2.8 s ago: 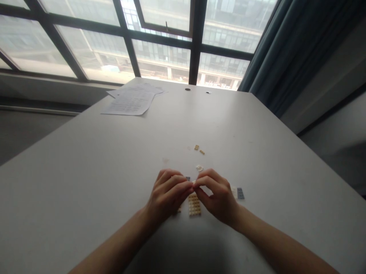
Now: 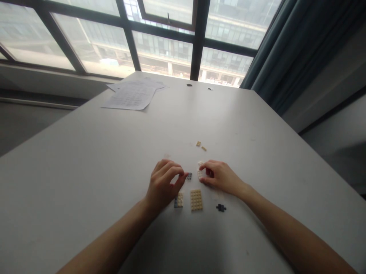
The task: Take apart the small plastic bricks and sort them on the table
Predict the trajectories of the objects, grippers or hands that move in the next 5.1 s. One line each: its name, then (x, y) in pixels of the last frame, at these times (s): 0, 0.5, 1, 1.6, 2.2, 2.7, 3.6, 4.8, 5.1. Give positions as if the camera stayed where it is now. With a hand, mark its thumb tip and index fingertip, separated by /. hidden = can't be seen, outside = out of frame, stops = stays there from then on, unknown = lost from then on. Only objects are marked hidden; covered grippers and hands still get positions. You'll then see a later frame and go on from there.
small white brick: (200, 163) (200, 163) (201, 163) (204, 163) (205, 164) (206, 164) (207, 165) (192, 181) (193, 182)
left hand: (185, 174)/(183, 177) (186, 174)/(184, 178) (186, 175)/(184, 179) (188, 175)/(185, 180) (189, 176)/(186, 180) (189, 176)/(187, 181) (190, 177)/(187, 182) (197, 190)/(192, 180) (197, 188)/(193, 181)
right hand: (202, 179)/(200, 172) (201, 169)/(201, 163) (202, 162)/(202, 163) (207, 163)/(205, 164) (207, 162)/(206, 162) (209, 163)/(208, 165) (208, 166)/(209, 165) (192, 184)/(196, 181) (191, 183)/(196, 180)

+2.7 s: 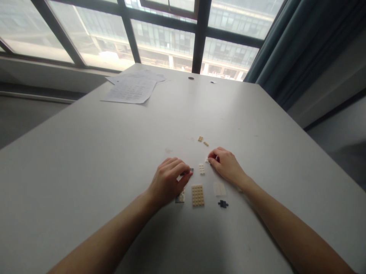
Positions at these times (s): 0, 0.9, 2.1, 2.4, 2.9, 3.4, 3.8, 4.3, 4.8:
small white brick: (208, 160) (209, 160) (193, 176) (194, 176) (197, 175) (197, 176) (197, 177) (196, 173) (195, 172)
left hand: (191, 172)/(188, 176) (191, 172)/(188, 177) (198, 186)/(194, 176) (198, 184)/(194, 176) (196, 182)/(195, 175) (198, 182)/(196, 176) (197, 183)/(197, 179) (195, 179)/(197, 173) (194, 176)/(197, 170)
right hand: (211, 159)/(209, 161) (210, 162)/(210, 161) (194, 179)/(197, 177) (193, 179)/(198, 176) (195, 178)/(199, 175) (196, 179)/(200, 176) (197, 180)/(200, 177) (196, 176)/(199, 173) (196, 175)/(199, 172)

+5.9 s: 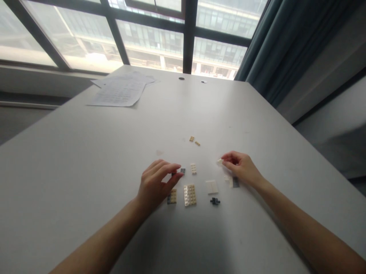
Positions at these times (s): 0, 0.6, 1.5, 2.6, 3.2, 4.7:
small white brick: (220, 162) (220, 162) (241, 151) stops
small tan square plate: (192, 139) (192, 139) (182, 139) (174, 155) (206, 159) (230, 147)
narrow tan plate: (197, 143) (197, 143) (197, 143) (201, 148) (209, 159) (232, 148)
left hand: (180, 173)/(180, 170) (168, 163)/(168, 159) (182, 141)/(181, 139) (174, 155)/(175, 151) (205, 161)/(207, 158) (164, 180)/(166, 173)
right hand: (224, 161)/(222, 159) (227, 163)/(220, 160) (225, 164)/(221, 163) (203, 151)/(201, 148) (211, 161)/(208, 157) (231, 166)/(228, 160)

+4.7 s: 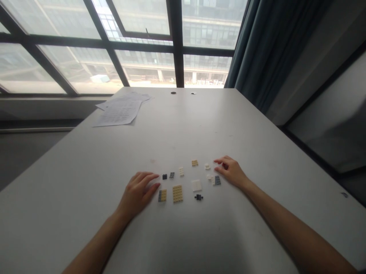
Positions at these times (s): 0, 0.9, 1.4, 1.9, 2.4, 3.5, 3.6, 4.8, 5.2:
smooth white tile: (197, 186) (197, 186) (197, 186) (197, 186) (198, 185) hidden hidden (220, 163) (220, 163)
wide gray plate: (217, 180) (217, 180) (218, 179) (225, 173) (233, 157) stops
left hand: (157, 184)/(159, 178) (201, 184)/(200, 166) (218, 171)/(214, 157) (214, 159)/(212, 147) (198, 211)/(203, 191) (229, 181)/(224, 169) (228, 180)/(224, 169) (168, 208)/(174, 202) (166, 210)/(172, 204)
right hand: (216, 167)/(214, 162) (232, 164)/(230, 158) (224, 191)/(217, 183) (227, 181)/(221, 179) (231, 169)/(227, 165) (237, 172)/(230, 167) (236, 172)/(230, 167) (231, 171)/(229, 173) (230, 170)/(227, 170)

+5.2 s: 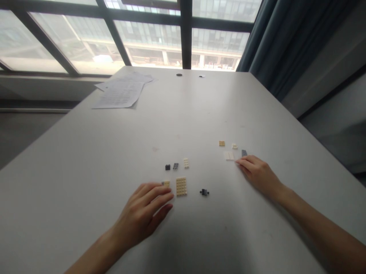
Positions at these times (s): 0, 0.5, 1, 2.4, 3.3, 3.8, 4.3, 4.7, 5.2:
large tan studded plate: (181, 186) (181, 186) (181, 186) (181, 186) (196, 178) (214, 176) (235, 174) stops
black axle brick: (204, 192) (204, 192) (204, 192) (204, 192) (226, 184) (255, 175) stops
left hand: (168, 204)/(175, 198) (163, 201)/(170, 196) (161, 199)/(167, 197) (173, 244)/(181, 196) (204, 241)/(206, 187) (248, 223)/(243, 178) (167, 241)/(173, 186) (213, 230)/(213, 181) unknown
right hand: (240, 164)/(236, 164) (245, 164)/(242, 164) (239, 162)/(238, 162) (222, 192)/(216, 185) (235, 198)/(225, 191) (260, 189)/(252, 179) (261, 190)/(255, 181) stops

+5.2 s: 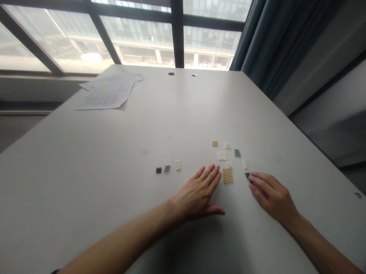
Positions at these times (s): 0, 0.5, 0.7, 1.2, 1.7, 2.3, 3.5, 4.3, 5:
white studded plate: (178, 165) (178, 165) (178, 165) (178, 165) (192, 161) (206, 154) hidden hidden hidden
narrow gray plate: (168, 169) (168, 169) (168, 169) (168, 169) (168, 169) (168, 169) (168, 169) (168, 169) (197, 154)
narrow gray plate: (166, 169) (166, 169) (166, 169) (166, 169) (166, 169) (166, 169) hidden (189, 156) (194, 155)
right hand: (254, 187)/(249, 179) (254, 188)/(250, 181) (254, 189)/(250, 182) (194, 190)/(188, 175) (188, 180)/(189, 165) (203, 167)/(204, 155) (198, 168)/(198, 158) (198, 160)/(198, 155) (198, 157)/(198, 156)

